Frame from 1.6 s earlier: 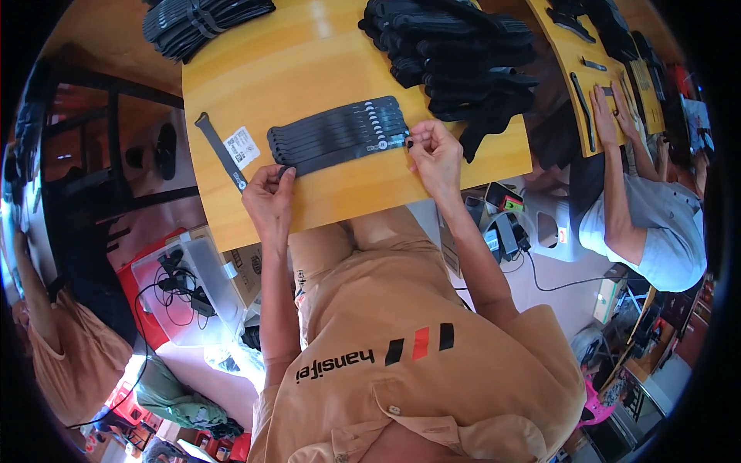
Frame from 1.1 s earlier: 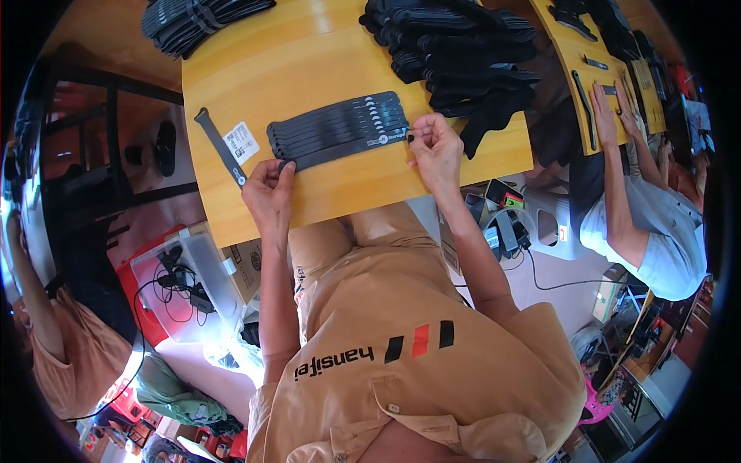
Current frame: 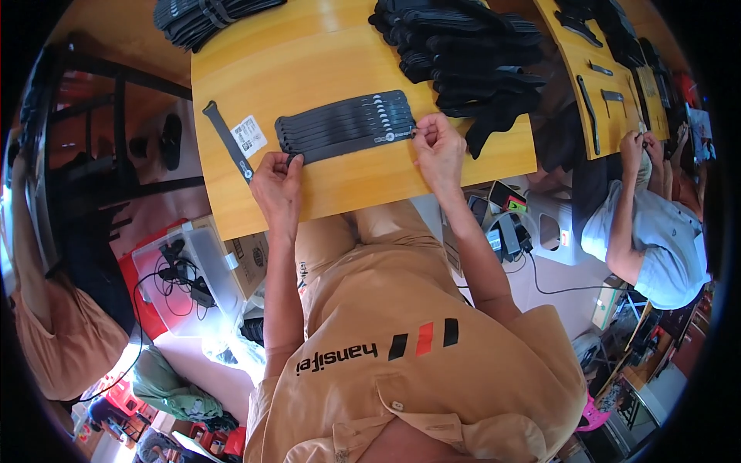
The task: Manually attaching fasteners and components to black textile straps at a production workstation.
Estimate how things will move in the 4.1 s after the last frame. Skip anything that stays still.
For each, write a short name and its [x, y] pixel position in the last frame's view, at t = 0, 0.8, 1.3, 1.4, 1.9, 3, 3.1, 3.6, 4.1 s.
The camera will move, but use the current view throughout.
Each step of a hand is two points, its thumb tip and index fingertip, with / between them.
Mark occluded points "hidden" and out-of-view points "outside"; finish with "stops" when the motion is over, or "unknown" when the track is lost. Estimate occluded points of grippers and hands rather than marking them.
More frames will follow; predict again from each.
black strap with white logo: [228, 141] [228, 141] [228, 141] [228, 141] [241, 157] [284, 227] [303, 215] [352, 165] [350, 148]
left hand: [298, 156]/[290, 162] [344, 138]/[308, 106] [384, 150]/[339, 100] [376, 147]/[327, 102] [236, 103]/[207, 98] [235, 224]/[227, 215] [245, 217]/[239, 206] [290, 174]/[289, 172] [295, 155]/[290, 159]
right hand: [418, 131]/[419, 126] [396, 108]/[397, 86] [356, 104]/[358, 73] [359, 104]/[361, 73] [360, 100]/[363, 69] [340, 226]/[336, 227] [369, 213]/[364, 218] [420, 153]/[412, 151] [417, 137]/[417, 129]

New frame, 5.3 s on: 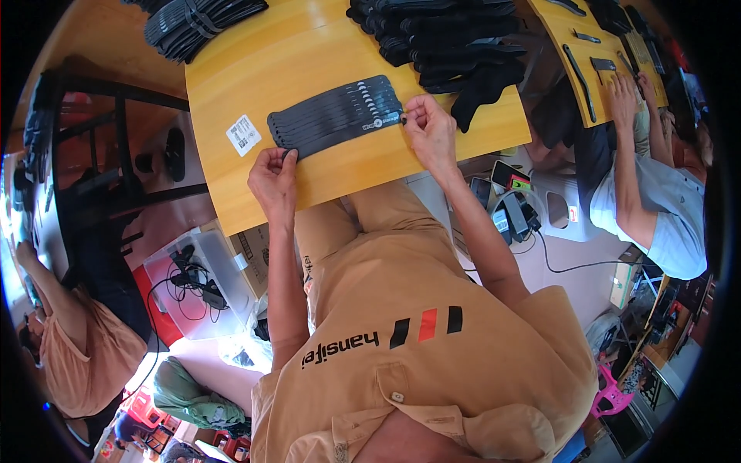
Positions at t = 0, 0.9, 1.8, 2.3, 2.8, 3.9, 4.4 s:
right hand: [406, 116]/[409, 108] [408, 114]/[409, 109] [341, 110]/[339, 75] [344, 107]/[338, 75] [392, 88]/[383, 73] [402, 80]/[394, 72] [408, 84]/[400, 74]

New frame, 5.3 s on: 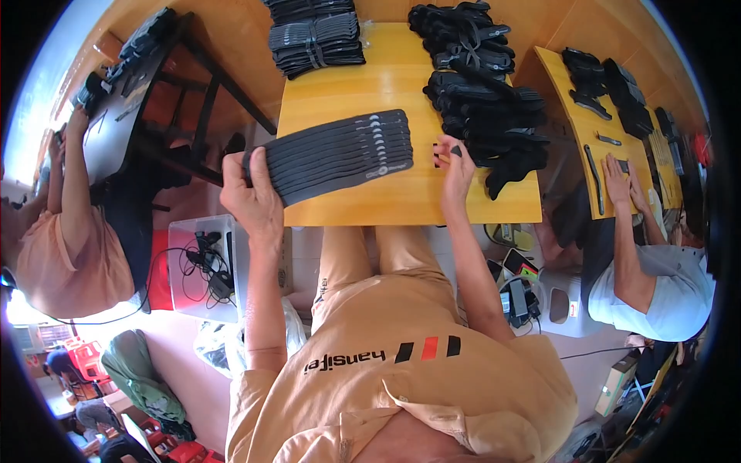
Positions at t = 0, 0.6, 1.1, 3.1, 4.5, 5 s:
sheet of overlapping black straps: [333, 156] [362, 180] [365, 177] [352, 187] [324, 103] [327, 101]
left hand: [258, 147]/[256, 158] [298, 168]/[312, 173] [296, 167]/[313, 181] [302, 160]/[336, 159] [304, 108]/[289, 90] [315, 110]/[305, 87]
right hand: [451, 143]/[438, 138] [423, 139]/[416, 153] [428, 134]/[418, 141] [377, 231]/[385, 204] [351, 101]/[354, 76] [337, 110]/[344, 84]

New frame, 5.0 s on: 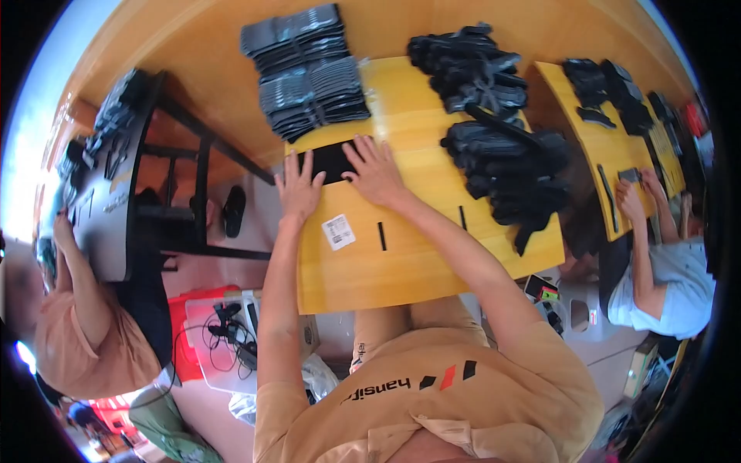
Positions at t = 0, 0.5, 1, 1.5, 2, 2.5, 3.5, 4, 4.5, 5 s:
narrow stack of black straps: [505, 126] [505, 126] [505, 126] [497, 118] [532, 110] [400, 232] [382, 273] [378, 268] [379, 268] [408, 277]
left hand: [321, 174]/[305, 150] [542, 441]/[565, 423] unknown
right hand: [346, 174]/[349, 143] [476, 193]/[475, 182] [537, 134]/[543, 118] [520, 126]/[525, 116] [569, 128]/[559, 140] [455, 273]/[440, 287] [448, 311]/[446, 305] [449, 306]/[447, 303] [449, 304]/[446, 301] [451, 311]/[446, 309]

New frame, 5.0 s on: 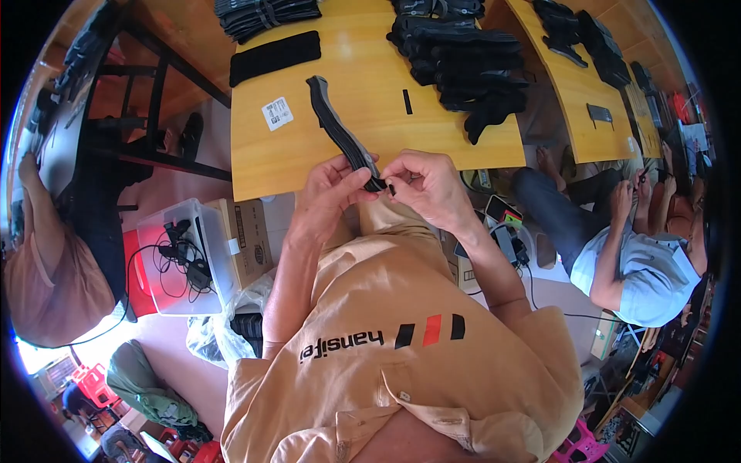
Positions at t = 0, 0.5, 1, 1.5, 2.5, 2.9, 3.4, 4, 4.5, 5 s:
narrow stack of black straps: [339, 133] [301, 152] [266, 175] [260, 174] [255, 174] [260, 172] [250, 178] [252, 176] [255, 181] [254, 189]
left hand: [368, 168]/[373, 160] [335, 184]/[341, 209] [283, 204]/[296, 212] [285, 214]/[290, 222] [282, 215]/[292, 222] [278, 217]/[290, 221] [272, 212]/[286, 222] [270, 215]/[283, 225] [269, 224]/[280, 235] [271, 224]/[286, 238]
right hand: [392, 180]/[386, 177] [366, 193]/[359, 188] [300, 197]/[295, 198] [294, 206]/[289, 204] [290, 220]/[288, 214] [285, 214]/[282, 209] [280, 209]/[282, 208] [280, 210]/[278, 212] [274, 224]/[279, 222] [274, 223]/[291, 215]

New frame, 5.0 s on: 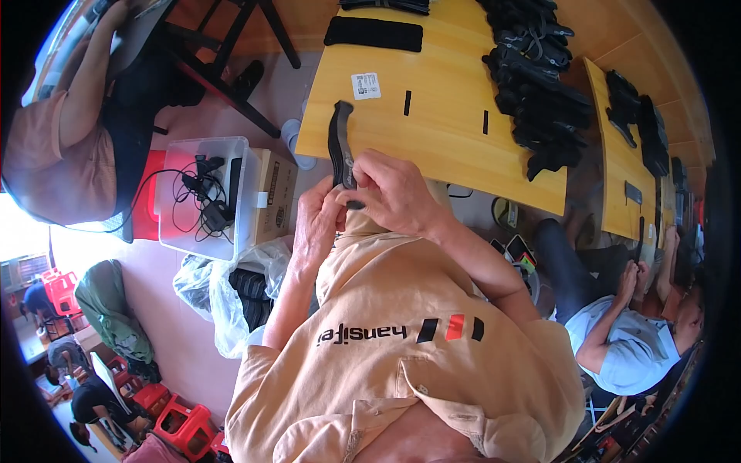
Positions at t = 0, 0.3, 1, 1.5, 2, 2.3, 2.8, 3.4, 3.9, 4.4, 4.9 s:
narrow stack of black straps: [339, 145] [351, 142] [358, 142] [360, 136] [365, 141] [381, 149] [409, 141] [383, 177] [323, 99] [373, 102] [391, 90]
black strap with white logo: hidden hidden hidden hidden hidden [390, 170] [402, 168] [502, 76] [555, 62] [517, 130] [468, 159]
left hand: [343, 185]/[350, 203] [349, 186]/[355, 204] [359, 178]/[369, 194] [371, 191]/[377, 205] [375, 189]/[385, 201] [368, 183]/[383, 198] [377, 176]/[385, 203] [313, 235]/[326, 258] [318, 150]/[336, 148] [358, 141]/[352, 136] [438, 139]/[435, 115]
right hand: [351, 184]/[368, 183] [363, 175]/[372, 176] [368, 183]/[388, 170] [380, 177]/[390, 170] [383, 177]/[391, 158] [386, 179]/[389, 166] [416, 147]/[411, 160] [561, 32]/[554, 32] [600, 74]/[593, 62] [574, 142]/[566, 135] [507, 165]/[500, 156]

